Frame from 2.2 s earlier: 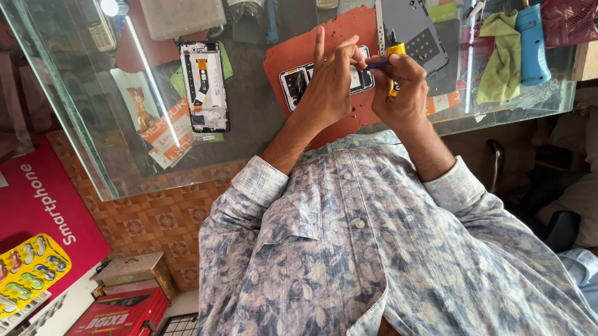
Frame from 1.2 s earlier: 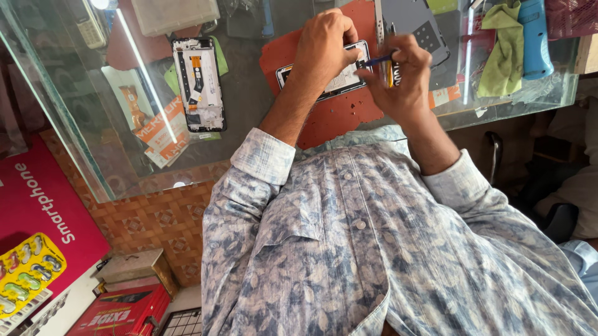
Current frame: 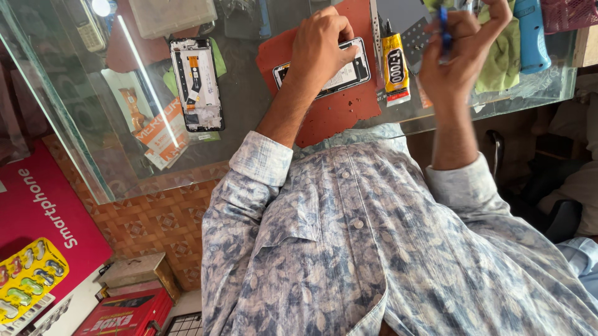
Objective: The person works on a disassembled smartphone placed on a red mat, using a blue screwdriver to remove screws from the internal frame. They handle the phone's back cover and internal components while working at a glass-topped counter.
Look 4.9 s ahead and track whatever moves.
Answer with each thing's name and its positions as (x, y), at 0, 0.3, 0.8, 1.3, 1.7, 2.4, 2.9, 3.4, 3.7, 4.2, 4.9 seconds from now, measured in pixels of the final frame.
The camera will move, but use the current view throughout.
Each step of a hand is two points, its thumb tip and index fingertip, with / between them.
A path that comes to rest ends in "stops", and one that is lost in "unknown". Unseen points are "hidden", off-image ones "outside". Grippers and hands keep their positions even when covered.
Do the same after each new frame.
blue screwdriver: (446, 35) (432, 46) (419, 46) (369, 95) (367, 97) (387, 101) (380, 80) (381, 77) (378, 77) (383, 71) (377, 77)
left hand: (360, 40)/(350, 35) (355, 48)/(353, 36) (330, 84)/(336, 75) (357, 107)/(356, 98) (353, 113)/(350, 107) (352, 105)/(350, 100) (364, 83)/(360, 77) (346, 89)/(368, 80) (352, 87)/(366, 78) (356, 90)/(353, 64) (354, 113)/(348, 111)
right hand: (434, 34)/(468, 5) (429, 54)/(432, 52) (426, 49)/(434, 47) (362, 101)/(372, 102) (365, 101)/(366, 97) (381, 105)/(424, 95) (380, 81)/(401, 70) (386, 80)/(401, 66) (381, 80)/(394, 70) (375, 74)/(401, 59) (370, 81)/(395, 71)

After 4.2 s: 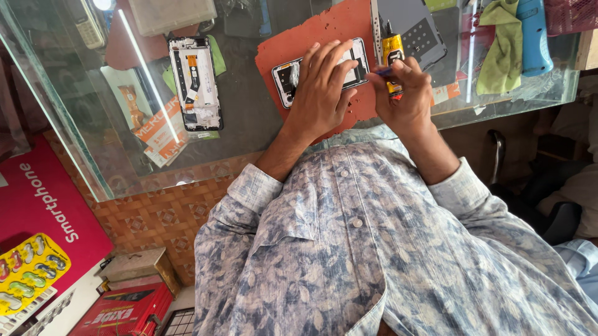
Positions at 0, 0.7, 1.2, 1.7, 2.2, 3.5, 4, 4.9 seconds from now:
blue screwdriver: (382, 71) (376, 77) (385, 73) (379, 72) (392, 80) (378, 77) (378, 81) (370, 80)
left hand: (356, 90)/(353, 63) (354, 112)/(347, 110) (350, 113)/(341, 108) (353, 99)/(346, 88) (351, 97)/(335, 71) (350, 90)/(353, 57) (353, 93)/(352, 61) (357, 89)/(358, 67)
right hand: (375, 73)/(401, 58) (370, 80)/(395, 70) (372, 75)/(405, 66) (379, 81)/(392, 71) (381, 85)/(422, 77) (376, 85)/(396, 74) (368, 83)/(393, 76) (361, 86)/(389, 73)

